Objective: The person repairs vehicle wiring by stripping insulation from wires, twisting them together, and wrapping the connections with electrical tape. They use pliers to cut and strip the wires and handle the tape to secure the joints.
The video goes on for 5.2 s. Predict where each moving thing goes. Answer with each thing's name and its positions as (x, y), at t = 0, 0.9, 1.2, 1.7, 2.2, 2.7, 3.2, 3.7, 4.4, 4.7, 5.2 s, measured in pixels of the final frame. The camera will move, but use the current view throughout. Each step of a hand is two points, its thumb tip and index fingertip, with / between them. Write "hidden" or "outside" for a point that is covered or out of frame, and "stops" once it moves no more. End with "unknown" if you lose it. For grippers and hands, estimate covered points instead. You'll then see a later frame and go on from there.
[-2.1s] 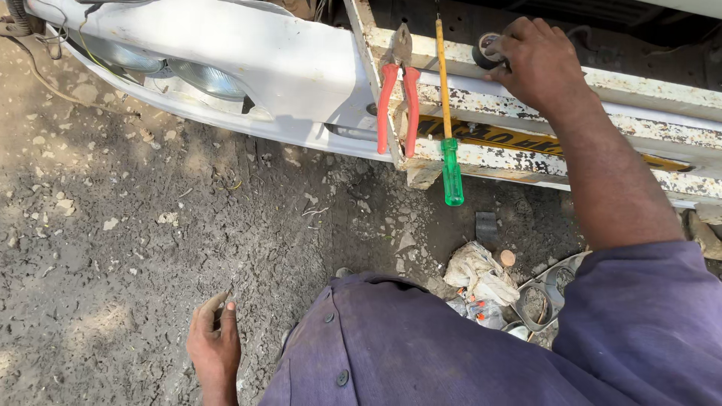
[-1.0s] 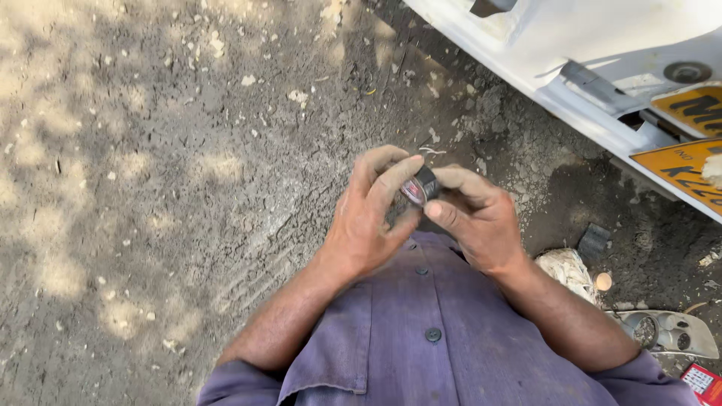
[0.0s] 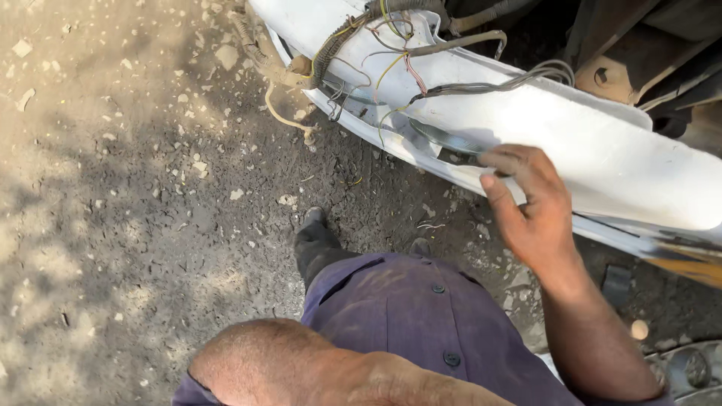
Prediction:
black electrical tape roll: hidden hidden hidden (436, 138) (442, 113) (444, 140) (469, 89) (450, 127) (478, 101) (451, 118) (469, 101)
bundle of coloured wires: (415, 81) (437, 67) (448, 78) (451, 100) (447, 104) (445, 103) (443, 91) (449, 102) (446, 105) (444, 103) (435, 96)
left hand: outside/(522, 399) (360, 384)/(402, 394) (395, 347)/(428, 379) (434, 164)/(435, 148) (429, 140)/(432, 128) (435, 162)/(433, 153) (465, 107)/(460, 97) (440, 139)/(447, 141) (454, 122)/(464, 98) (452, 131)/(437, 128) (450, 103)/(437, 103)
right hand: (486, 182)/(488, 164) (455, 103)/(463, 97) (459, 109)/(465, 102) (463, 119)/(469, 102) (456, 122)/(458, 96) (462, 121)/(461, 115) (456, 131)/(472, 128) (465, 130)/(470, 121) (457, 126)/(468, 149) (460, 125)/(463, 138) (451, 132)/(459, 129)

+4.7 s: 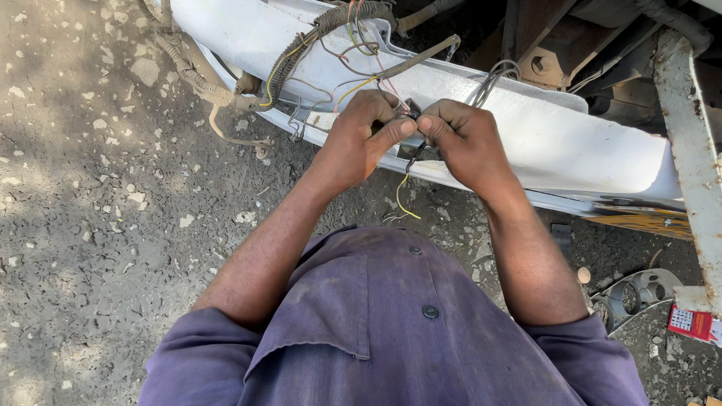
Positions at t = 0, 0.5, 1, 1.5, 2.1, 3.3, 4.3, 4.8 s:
black electrical tape roll: (408, 113) (423, 94) (393, 124) (426, 85) (419, 102) (383, 120) (378, 122) (408, 72)
bundle of coloured wires: (400, 104) (390, 98) (402, 110) (396, 91) (387, 94) (384, 103) (382, 101) (377, 80)
left hand: (411, 126)/(396, 124) (405, 100)/(392, 99) (383, 128)/(394, 134) (413, 101)/(411, 118) (405, 98)/(402, 107) (378, 122)/(383, 120) (373, 132)/(370, 131) (388, 89)/(401, 83)
right hand: (418, 119)/(422, 130) (410, 126)/(417, 123) (411, 122)/(416, 118) (414, 121)/(415, 131) (408, 127)/(412, 122) (403, 119)/(407, 116) (398, 121)/(405, 119) (395, 127)/(400, 114)

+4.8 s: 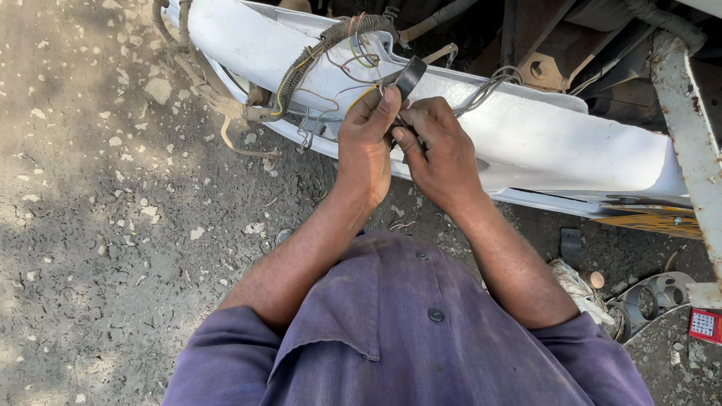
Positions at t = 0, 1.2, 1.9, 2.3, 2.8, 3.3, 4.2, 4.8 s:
black electrical tape roll: (408, 78) (406, 130) (420, 127) (431, 86) (415, 133) (411, 102) (424, 82) (434, 129)
bundle of coloured wires: (379, 86) (384, 78) (401, 68) (392, 77) (403, 71) (396, 82) (401, 82) (396, 96)
left hand: (390, 94)/(402, 88) (404, 84)/(396, 102) (426, 86)/(415, 108) (413, 87)/(419, 73) (428, 84)/(423, 88) (419, 100)/(416, 79) (429, 111)/(422, 98) (437, 144)/(423, 129)
right hand: (397, 130)/(402, 118) (417, 113)/(417, 99) (435, 126)/(436, 105) (443, 82)/(446, 61) (429, 125)/(424, 106) (440, 95)/(442, 62) (443, 89)/(444, 77) (431, 118)/(431, 103)

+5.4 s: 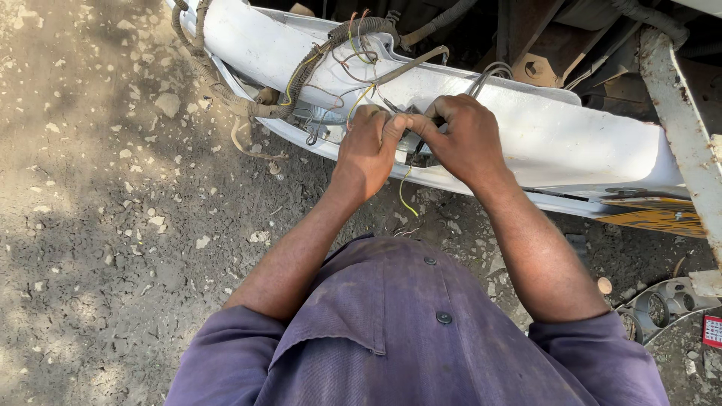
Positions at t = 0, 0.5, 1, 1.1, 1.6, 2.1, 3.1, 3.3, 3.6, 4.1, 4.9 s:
black electrical tape roll: (404, 126) (411, 139) (418, 190) (400, 206) (359, 114) (370, 143) (392, 161) (379, 155) (362, 121) (376, 121) hidden
bundle of coloured wires: (389, 104) (395, 97) (395, 117) (401, 116) (382, 93) (396, 94) (399, 101) (399, 100) (391, 92) (393, 102) (388, 106)
left hand: (403, 114)/(399, 122) (407, 130)/(401, 125) (418, 187)/(428, 179) (403, 189)/(407, 182) (373, 97)/(374, 79) (388, 123)/(389, 108) (405, 146)/(399, 133) (385, 133)/(378, 120) (375, 91)/(381, 92) (383, 91)/(382, 96) (500, 338)/(507, 322)
right hand: (407, 122)/(433, 124) (400, 113)/(411, 111) (401, 112)/(411, 109) (415, 112)/(424, 107) (391, 110)/(387, 71) (401, 124)/(397, 86) (384, 126)/(389, 77) (389, 113)/(395, 78) (397, 95)/(396, 84) (390, 120)/(389, 106) (385, 109)/(391, 109)

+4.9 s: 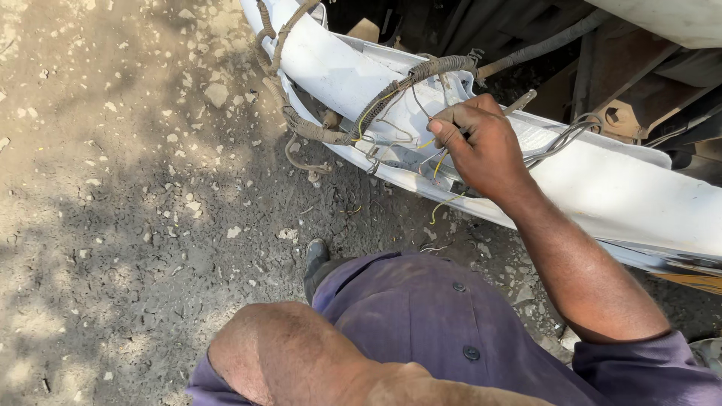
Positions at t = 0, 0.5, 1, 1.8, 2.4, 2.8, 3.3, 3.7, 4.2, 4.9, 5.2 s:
black electrical tape roll: hidden hidden hidden hidden (402, 108) (426, 120) (424, 130) (441, 94) (429, 115) (431, 108) (433, 104)
bundle of coloured wires: (433, 124) (446, 104) (441, 113) (448, 100) (443, 112) (440, 110) (443, 112) (448, 123) (441, 114) (445, 130) (448, 104)
right hand: (430, 127)/(434, 127) (446, 109)/(445, 107) (442, 117)/(436, 118) (465, 99)/(450, 97) (451, 105)/(447, 101) (445, 104)/(441, 99) (448, 121)/(449, 109) (441, 127)/(446, 122) (447, 114)/(451, 122) (441, 114)/(449, 118) (451, 102)/(453, 110)

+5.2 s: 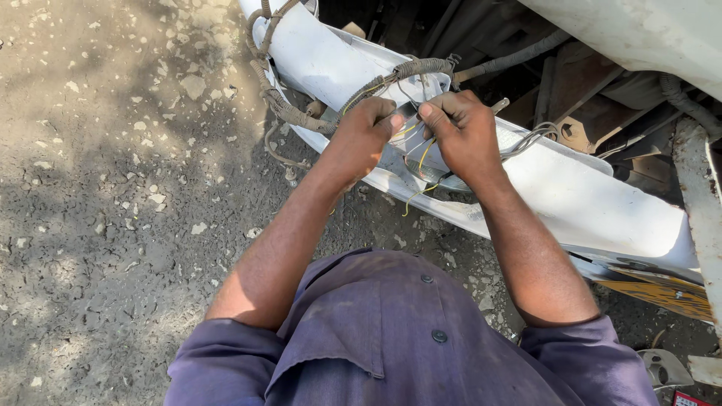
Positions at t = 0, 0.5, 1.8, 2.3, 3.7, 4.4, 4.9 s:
black electrical tape roll: (404, 113) hidden (389, 112) (411, 81) (402, 121) (410, 122) (421, 89)
bundle of coloured wires: (417, 113) (419, 109) (399, 105) (413, 100) (415, 87) (420, 88) (405, 90)
left hand: (401, 118)/(394, 117) (424, 86)/(409, 94) (393, 115)/(394, 124) (402, 90)/(407, 91) (410, 81)/(395, 108) (416, 86)/(404, 103) (412, 91)/(413, 90)
right hand: (420, 111)/(422, 120) (410, 128)/(415, 119) (409, 115)/(408, 118) (418, 122)/(411, 110) (411, 116)/(420, 102) (423, 124)/(434, 99) (428, 94)/(434, 72)

